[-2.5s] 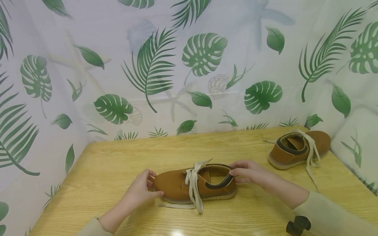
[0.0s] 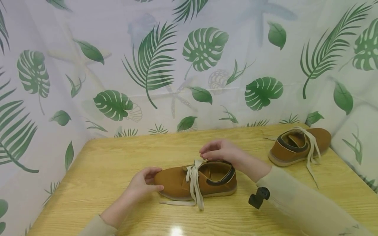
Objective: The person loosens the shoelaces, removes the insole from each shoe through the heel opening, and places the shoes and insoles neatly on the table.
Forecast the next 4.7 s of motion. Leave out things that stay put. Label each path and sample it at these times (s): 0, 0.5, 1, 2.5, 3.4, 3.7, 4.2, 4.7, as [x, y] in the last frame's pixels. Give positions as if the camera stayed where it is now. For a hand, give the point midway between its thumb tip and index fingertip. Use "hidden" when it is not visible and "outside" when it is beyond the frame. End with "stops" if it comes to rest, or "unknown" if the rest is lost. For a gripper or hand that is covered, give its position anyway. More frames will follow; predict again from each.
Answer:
right hand: [206, 152] [205, 156] [204, 159] [206, 158] [210, 159] [211, 156] [213, 153] [215, 151]

